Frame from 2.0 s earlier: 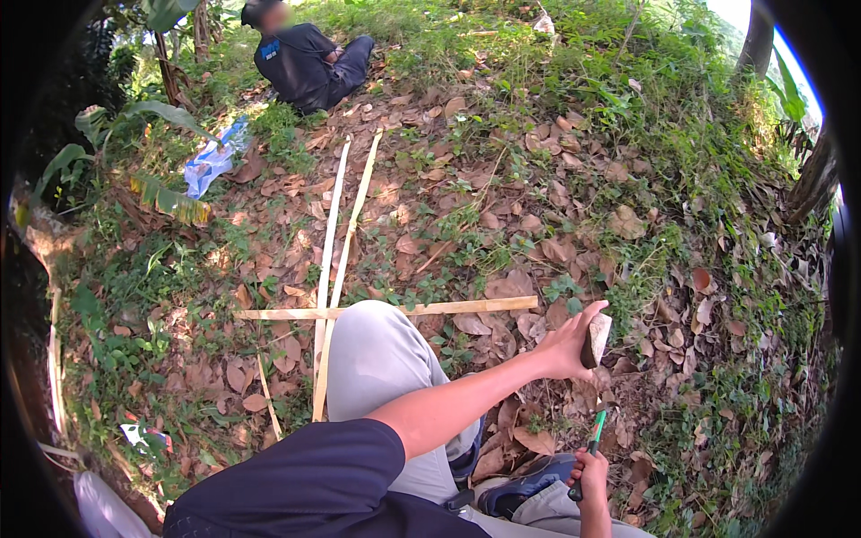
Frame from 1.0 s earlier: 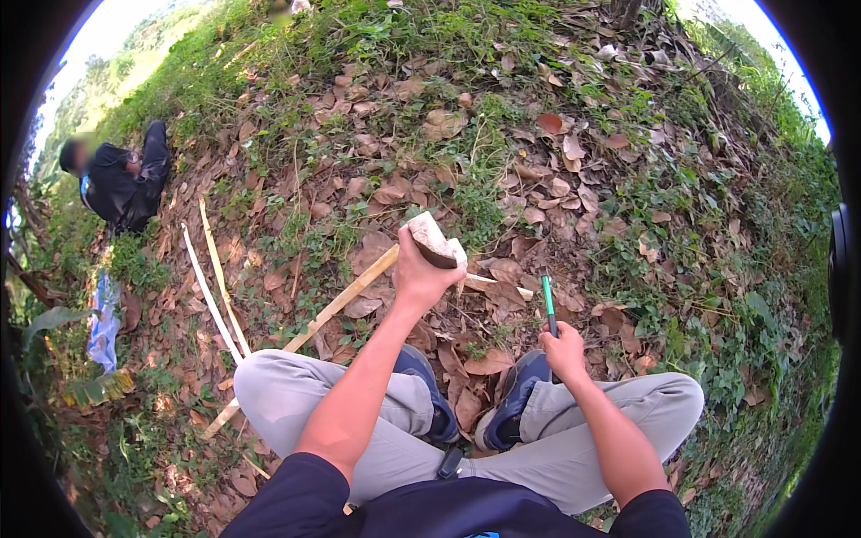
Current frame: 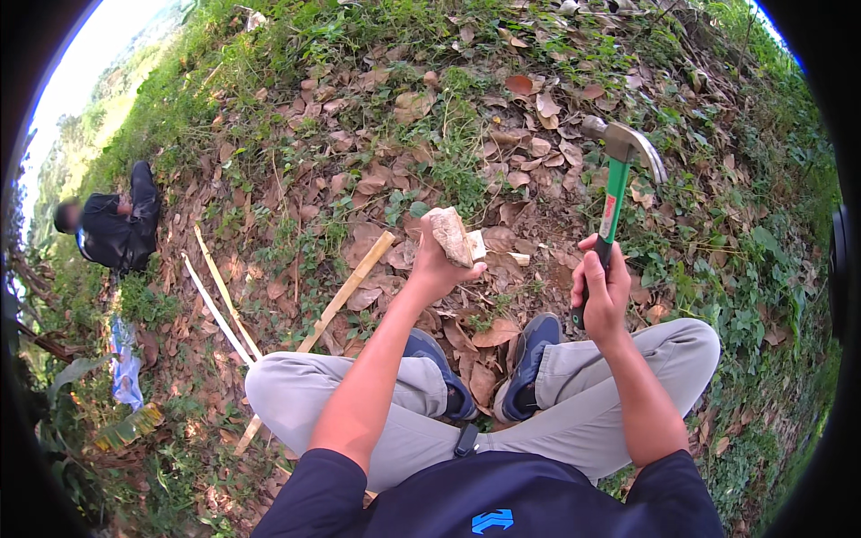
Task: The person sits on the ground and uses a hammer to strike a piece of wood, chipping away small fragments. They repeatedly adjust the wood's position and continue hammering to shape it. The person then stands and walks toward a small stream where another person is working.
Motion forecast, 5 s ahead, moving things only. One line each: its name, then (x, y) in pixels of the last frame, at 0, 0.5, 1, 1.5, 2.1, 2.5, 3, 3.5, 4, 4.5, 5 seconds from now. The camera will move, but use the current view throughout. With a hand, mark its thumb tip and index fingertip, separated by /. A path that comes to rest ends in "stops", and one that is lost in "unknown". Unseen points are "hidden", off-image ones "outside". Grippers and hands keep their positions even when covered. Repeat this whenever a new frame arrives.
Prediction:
green-handled claw hammer: (612, 204) (532, 267) (532, 250) (578, 233) (637, 222) (686, 224) (736, 150) (670, 150) (590, 179) (609, 245) (612, 263)
stepped wooden block: (455, 238) (459, 237) (447, 232) (450, 230) (512, 233) (514, 226) (499, 218) (502, 223) (499, 221) (500, 231) (477, 233)
left hand: (484, 265)/(446, 214) (487, 266)/(452, 213) (475, 260)/(442, 212) (477, 261)/(442, 213) (517, 273)/(491, 209) (519, 267)/(491, 205) (509, 260)/(476, 201) (512, 265)/(481, 203) (507, 264)/(479, 204) (509, 269)/(481, 207) (495, 260)/(461, 213)
right hand: (587, 251)/(579, 255) (540, 298)/(545, 299) (547, 283)/(538, 312) (576, 266)/(560, 293) (611, 280)/(605, 289) (625, 290)/(619, 288) (696, 238)/(669, 250) (662, 234)/(650, 250) (607, 259)/(610, 268) (599, 289)/(598, 294) (594, 289)/(595, 292)

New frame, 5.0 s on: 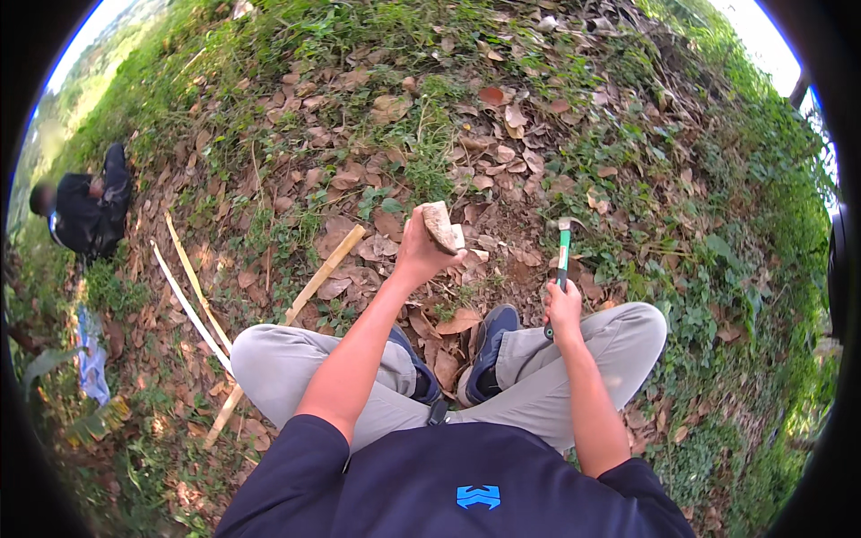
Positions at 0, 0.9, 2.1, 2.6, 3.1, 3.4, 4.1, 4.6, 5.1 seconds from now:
green-handled claw hammer: (564, 258) (551, 280) (489, 259) (452, 260) (509, 259) (682, 276) outside outside outside
stepped wooden block: (443, 229) (410, 237) (359, 167) (319, 224) (288, 261) (356, 42) (715, 53) (814, 230) hidden
short wooden stick: (460, 252) (460, 252) (460, 252) (441, 258) hidden hidden hidden hidden outside
left hand: (459, 253)/(429, 210) (428, 251)/(388, 213) (376, 180)/(352, 144) (324, 226)/(302, 212) (306, 266)/(247, 231) (401, 42)/(310, 14) (736, 78)/(696, 25) (810, 266)/(812, 219) unknown
right hand: (547, 281)/(548, 284) (536, 288)/(540, 294) (517, 277)/(519, 270) (483, 273)/(478, 263) (540, 296)/(542, 283) (701, 334)/(705, 325) outside (216, 471)/(216, 470) outside

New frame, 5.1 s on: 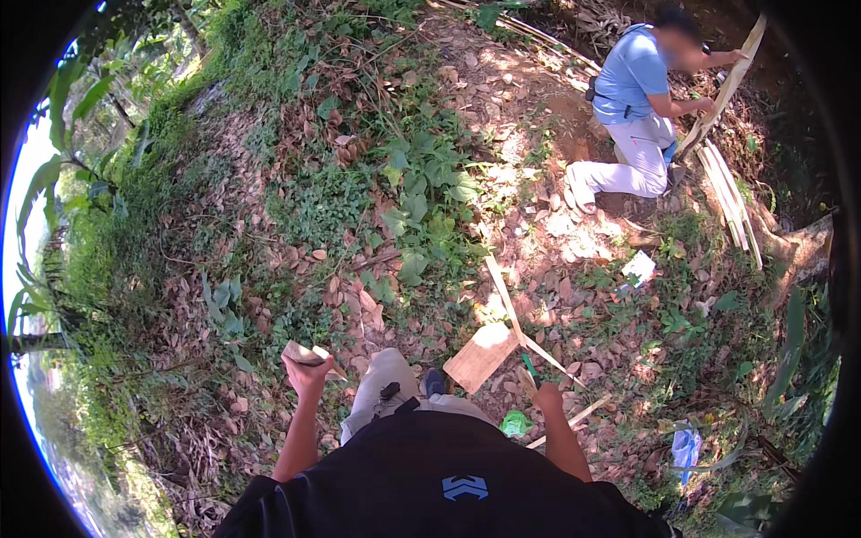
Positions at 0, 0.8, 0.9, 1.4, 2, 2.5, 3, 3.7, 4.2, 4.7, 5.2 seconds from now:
green-handled claw hammer: (530, 367) (533, 371) (529, 362) (556, 318) (588, 243) (589, 124) (572, 30) (527, 10) outside outside outside
stepped wooden block: (308, 356) (324, 256) (323, 253) (380, 189) (415, 153) (468, 85) (467, 34) outside outside outside outside
short wooden stick: (526, 383) (516, 391) (516, 383) (546, 338) (582, 256) (583, 137) (559, 39) (528, 16) outside outside outside
left hand: (329, 360)/(290, 354) (338, 270)/(306, 248) (341, 265)/(309, 242) (393, 199)/(369, 180) (432, 163)/(402, 149) (478, 91)/(460, 79) (480, 39)/(458, 30) outside outside outside outside
right hand: (536, 401)/(541, 396) (507, 384)/(532, 401) (509, 374)/(535, 391) (537, 320)/(557, 343) (597, 260)/(597, 263) (609, 127)/(610, 129) (574, 31)/(581, 32) (537, 10)/(542, 14) outside outside outside

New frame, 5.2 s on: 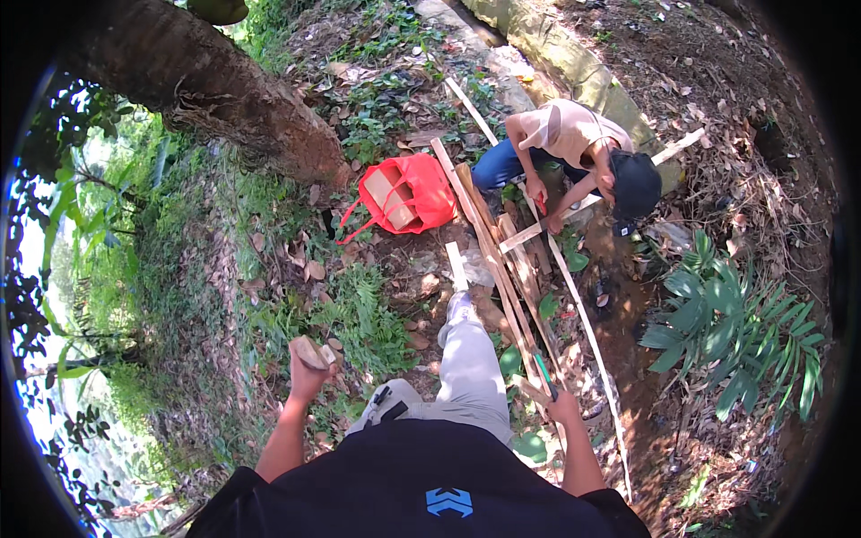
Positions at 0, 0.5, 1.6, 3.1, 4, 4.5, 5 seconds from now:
green-handled claw hammer: (545, 374) (540, 354) (577, 344) (576, 350) (579, 299) (575, 299) hidden
stepped wooden block: (315, 354) (264, 237) (333, 328) (352, 299) (343, 288) (347, 190) (336, 85)
short wooden stick: (531, 393) (530, 367) (560, 361) (574, 377) (579, 326) (583, 319) hidden
left hand: (335, 367)/(308, 343) (275, 259)/(257, 219) (355, 343)/(320, 316) (381, 308)/(341, 287) (370, 293)/(329, 276) (370, 200)/(336, 181) (353, 95)/(330, 78)
right hand: (547, 405)/(555, 400) (539, 382)/(541, 384) (576, 375)/(582, 377) (585, 379)/(584, 376) (593, 325)/(597, 326) (582, 314)/(596, 309) (566, 330)/(576, 327)

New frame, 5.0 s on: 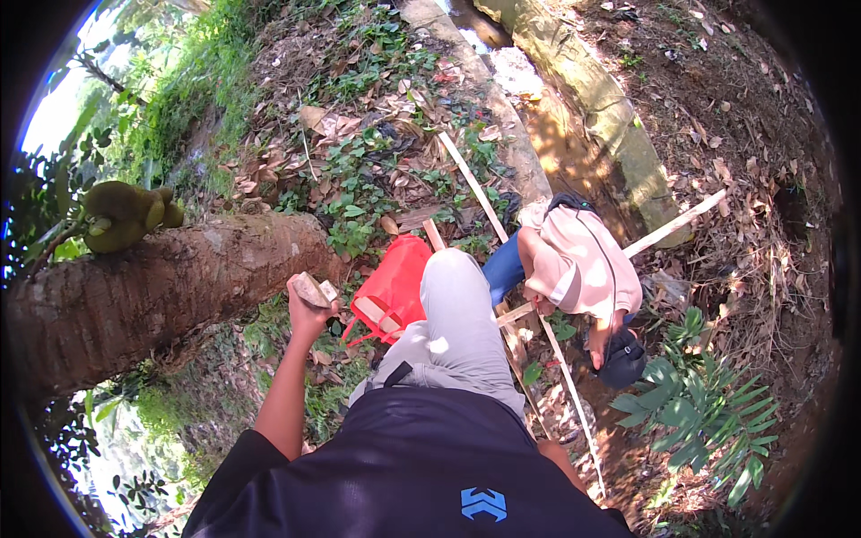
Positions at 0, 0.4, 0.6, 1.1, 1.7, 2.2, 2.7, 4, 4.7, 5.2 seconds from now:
green-handled claw hammer: hidden hidden hidden hidden hidden (576, 70) (535, 1) outside outside outside
stepped wooden block: (316, 291) (316, 213) (338, 104) (366, 16) (356, 18) outside outside outside outside outside
short wooden stick: hidden hidden hidden hidden hidden hidden (536, 9) outside outside outside
left hand: (338, 304)/(306, 278) (339, 226)/(306, 203) (354, 119)/(331, 93) (381, 28)/(361, 2) (372, 28)/(344, 24) outside outside outside outside outside
right hand: (526, 461)/(538, 450) (526, 408)/(536, 401) (521, 343)/(532, 341) (539, 252)/(548, 258) (569, 154)/(577, 161) (581, 89)/(586, 92) (538, 10)/(540, 10) outside outside outside

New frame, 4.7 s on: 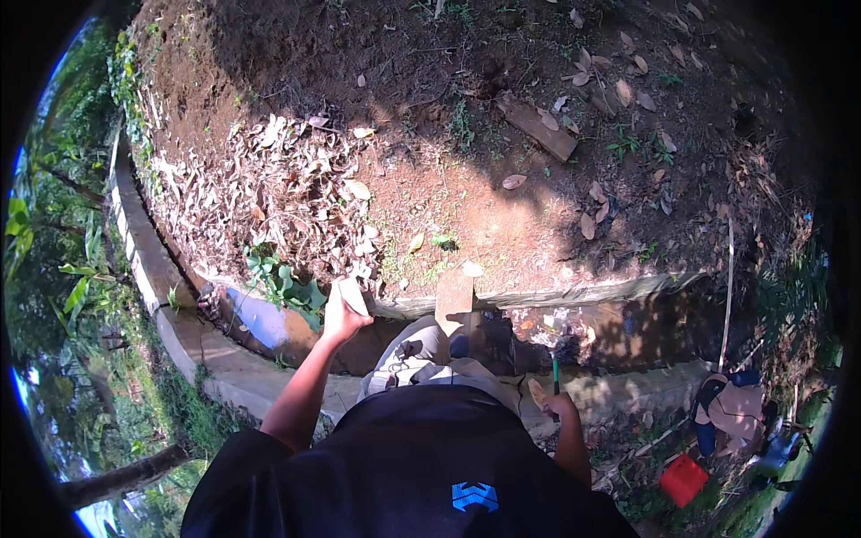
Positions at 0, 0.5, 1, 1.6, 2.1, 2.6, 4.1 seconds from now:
green-handled claw hammer: (556, 375) (572, 370) (595, 301) (578, 258) (572, 251) (538, 183) (617, 212)
stepped wooden block: (352, 296) (376, 164) (390, 122) (394, 125) (400, 123) stops
short wooden stick: (540, 395) (555, 392) (579, 316) (566, 267) (554, 255) (516, 183) (451, 228)
left hand: (373, 320)/(347, 277) (397, 183)/(374, 160) (391, 134)/(390, 110) (406, 133)/(415, 117) (420, 136)/(420, 115) (515, 194)/(516, 207) (452, 231)/(449, 246)
right hand: (542, 403)/(545, 407) (559, 398)/(560, 404) (583, 321)/(596, 332) (574, 269)/(580, 277) (557, 262)/(565, 269) (516, 191)/(519, 196) (598, 211)/(600, 212)

